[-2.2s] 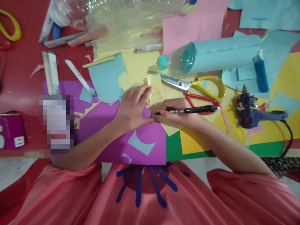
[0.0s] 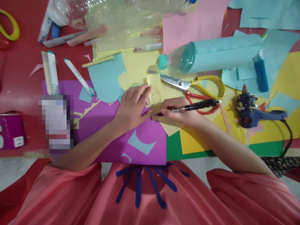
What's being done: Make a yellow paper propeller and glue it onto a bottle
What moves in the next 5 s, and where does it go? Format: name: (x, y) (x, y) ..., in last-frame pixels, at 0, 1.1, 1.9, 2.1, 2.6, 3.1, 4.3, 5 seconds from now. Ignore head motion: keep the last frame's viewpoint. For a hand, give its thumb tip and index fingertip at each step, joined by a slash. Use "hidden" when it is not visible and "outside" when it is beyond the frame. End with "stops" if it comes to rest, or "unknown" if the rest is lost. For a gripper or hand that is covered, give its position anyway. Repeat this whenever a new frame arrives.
black pen: (189, 108) (189, 106) (198, 103) (196, 106) (192, 106) (192, 107) (196, 107) (197, 106)
left hand: (150, 110)/(151, 89) (152, 110)/(152, 89) (148, 108)/(152, 89) (146, 108)/(150, 87) stops
right hand: (157, 112)/(163, 119) (159, 113)/(167, 121) (167, 98)/(161, 103) (163, 103)/(160, 103) (163, 104)/(160, 105) (163, 104)/(162, 106) (167, 105)/(168, 107) (167, 105)/(169, 108)

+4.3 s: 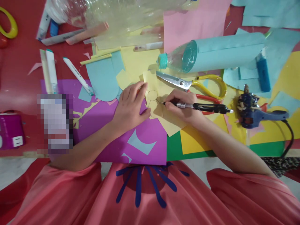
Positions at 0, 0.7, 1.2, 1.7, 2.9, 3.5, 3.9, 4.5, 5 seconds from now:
yellow paper strip with propeller outline: (152, 95) (152, 94) (152, 94) (152, 94) (152, 94) (152, 94) (158, 104) (161, 118) (160, 120)
left hand: (145, 107)/(150, 86) (145, 106)/(149, 84) (145, 106)/(148, 84) (146, 106)/(148, 84) (151, 106)/(148, 84) (148, 106)/(149, 84) (149, 114)/(155, 96) (156, 126)/(160, 117) (152, 128)/(161, 120)
right hand: (167, 105)/(168, 107) (168, 105)/(169, 108) (168, 106)/(170, 109) (167, 109)/(172, 114) (163, 116)/(169, 120) (166, 110)/(170, 115) (168, 102)/(166, 103) (166, 102)/(169, 107) (159, 108)/(166, 115)

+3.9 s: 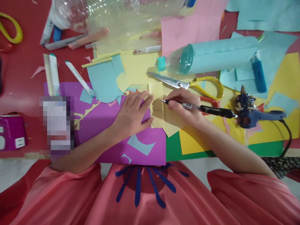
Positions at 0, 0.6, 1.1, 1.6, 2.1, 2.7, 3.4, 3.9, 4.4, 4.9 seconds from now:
black pen: (199, 108) (199, 106) (190, 107) (190, 107) (190, 106) (188, 109) stops
yellow paper strip with propeller outline: (157, 106) (160, 119) stops
left hand: (148, 115)/(154, 97) (155, 127)/(160, 118) (151, 128)/(161, 120) (152, 128)/(160, 121) (151, 128)/(161, 121) stops
right hand: (167, 103)/(165, 104) (165, 103)/(168, 108) (159, 109)/(165, 116) (159, 110)/(166, 116) (159, 110)/(169, 116) (157, 110)/(163, 114) (158, 105)/(162, 107) (160, 101)/(164, 104) (158, 104)/(162, 107) (157, 109)/(161, 111)

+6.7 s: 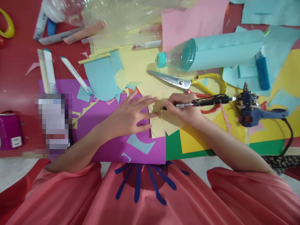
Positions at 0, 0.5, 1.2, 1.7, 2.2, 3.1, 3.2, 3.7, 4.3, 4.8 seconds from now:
black pen: (197, 103) (198, 103) (200, 103) (197, 103) (198, 103) (202, 101) (202, 102) (202, 99) (196, 109) (178, 108)
yellow paper strip with propeller outline: (157, 116) (157, 116) (157, 121) (157, 120) (157, 120) (157, 120) (157, 120) (157, 119) (157, 113) (153, 108)
left hand: (150, 124)/(157, 119) (150, 123)/(156, 118) (153, 130)/(158, 123) (153, 130)/(159, 123) (153, 129)/(158, 124) (153, 130)/(159, 124) (153, 130)/(159, 124) (153, 130)/(159, 124) (151, 122)/(159, 116) (148, 110)/(148, 100)
right hand: (162, 102)/(172, 111) (165, 100)/(173, 110) (166, 95)/(174, 104) (163, 96)/(175, 105) (166, 96)/(177, 105) (168, 99)/(180, 106) (167, 100)/(181, 107) (168, 103)/(180, 110) (165, 98)/(161, 97) (159, 103)/(156, 95)

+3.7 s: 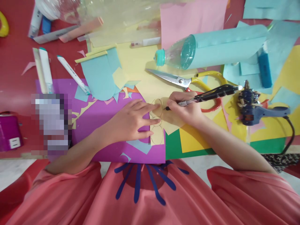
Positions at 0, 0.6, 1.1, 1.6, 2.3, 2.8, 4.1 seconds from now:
black pen: (202, 98) (196, 108) (177, 107) (172, 108) (181, 104) (140, 123) (140, 123)
yellow paper strip with propeller outline: (157, 119) (157, 112) (153, 107) (153, 108) (148, 93) (145, 81) (113, 96)
left hand: (152, 130)/(158, 123) (151, 121)/(158, 115) (147, 109)/(147, 100) (150, 114)/(157, 106) (144, 105)/(147, 80) (145, 109)/(132, 72) (133, 90)/(140, 109)
right hand: (167, 102)/(180, 109) (164, 97)/(160, 96) (158, 102)/(155, 94) (156, 106)/(152, 92) (162, 101)/(165, 83) (157, 111)/(158, 112) (205, 96)/(190, 78)

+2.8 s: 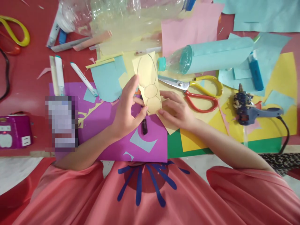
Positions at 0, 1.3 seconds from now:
yellow paper strip with propeller outline: (148, 84) (119, 97)
left hand: (148, 109)/(137, 76) (137, 92)/(143, 109)
right hand: (159, 111)/(160, 112) (203, 98)/(189, 82)

